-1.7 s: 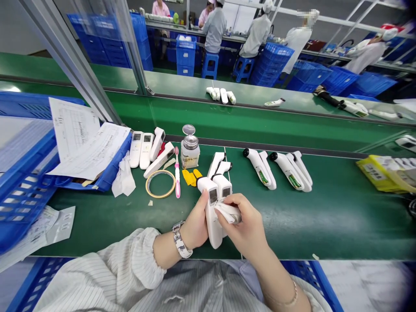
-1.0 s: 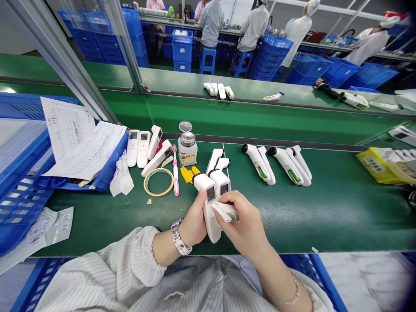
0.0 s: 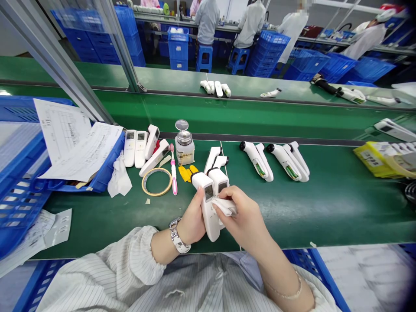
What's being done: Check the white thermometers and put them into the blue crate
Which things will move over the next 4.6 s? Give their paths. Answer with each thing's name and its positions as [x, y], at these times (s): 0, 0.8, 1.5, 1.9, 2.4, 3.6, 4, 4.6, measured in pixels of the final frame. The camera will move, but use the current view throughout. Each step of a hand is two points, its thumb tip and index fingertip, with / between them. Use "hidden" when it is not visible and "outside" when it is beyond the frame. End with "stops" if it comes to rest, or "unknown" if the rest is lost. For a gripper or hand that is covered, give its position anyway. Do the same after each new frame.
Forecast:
white cleaning cloth: [224, 206] [223, 209] [221, 208] [225, 206] [220, 207] [225, 206] [222, 208] [263, 204]
right hand: [219, 207]/[219, 203] [220, 207]/[219, 204] [218, 207]/[219, 205] [220, 206]/[219, 203] [219, 207]/[216, 203] [220, 205]/[219, 201] [219, 206]/[218, 204] [265, 205]/[263, 196]

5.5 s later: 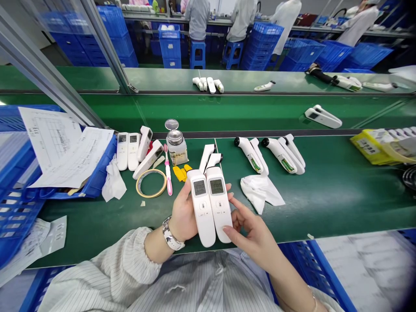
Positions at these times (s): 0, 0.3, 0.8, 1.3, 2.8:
pair of white thermometers: [211, 206] [209, 206] [208, 206] [210, 208] [221, 207]
left hand: [189, 178]/[221, 179] [189, 178]/[220, 179] [202, 186]/[218, 183] [201, 186]/[222, 193] [222, 204]/[219, 191]
right hand: [226, 226]/[226, 195] [221, 228]/[227, 196] [216, 234]/[218, 203] [213, 240]/[219, 201] [227, 216]/[226, 199]

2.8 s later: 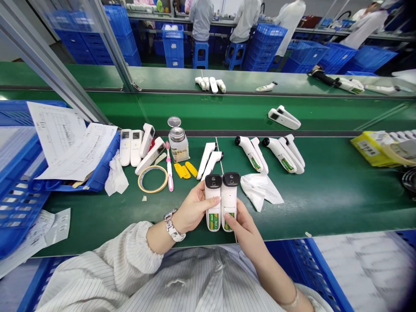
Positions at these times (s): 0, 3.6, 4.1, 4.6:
pair of white thermometers: [284, 117] [284, 117] [284, 117] [214, 109]

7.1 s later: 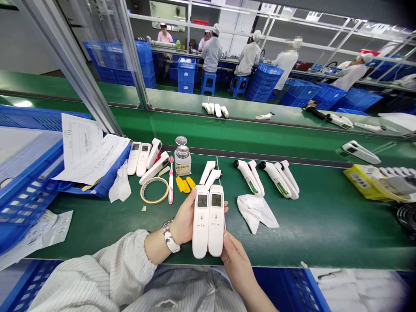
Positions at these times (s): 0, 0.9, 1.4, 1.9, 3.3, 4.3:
pair of white thermometers: [209, 220] [211, 219] [214, 227] [215, 228] [216, 228] [219, 229]
left hand: [196, 187]/[222, 197] [213, 204]/[215, 195] [218, 215]/[215, 199] [220, 216]/[215, 208] [220, 217]/[218, 198] [218, 213]/[218, 197]
right hand: [224, 233]/[212, 227] [209, 243]/[208, 225] [207, 253]/[205, 234] [216, 241]/[212, 221] [228, 232]/[220, 218] [233, 226]/[234, 206]

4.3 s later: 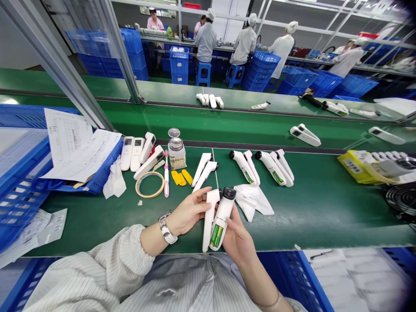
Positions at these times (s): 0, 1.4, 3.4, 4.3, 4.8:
pair of white thermometers: [306, 134] [306, 134] [306, 134] [240, 120] [224, 97]
left hand: [213, 204]/[213, 188] [211, 197]/[207, 183] [229, 251]/[241, 249] [227, 245]/[235, 243] unknown
right hand: [228, 215]/[229, 196] [218, 222]/[231, 198] unknown

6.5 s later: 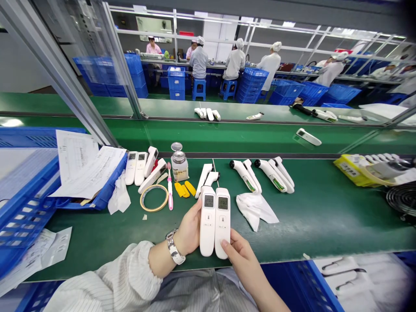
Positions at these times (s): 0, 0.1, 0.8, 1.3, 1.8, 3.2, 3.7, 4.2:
left hand: [205, 199]/[219, 203] [204, 199]/[219, 203] [203, 198]/[218, 202] [204, 200]/[218, 204] [205, 201]/[218, 202] [208, 209]/[217, 206] [202, 199]/[215, 200] [214, 209]/[216, 198]
right hand: [222, 238]/[214, 225] [223, 238]/[214, 225] [223, 239]/[216, 226] [233, 234]/[219, 229] [231, 232]/[218, 226] [224, 237]/[218, 225] [235, 224]/[221, 218] [226, 233]/[230, 209]

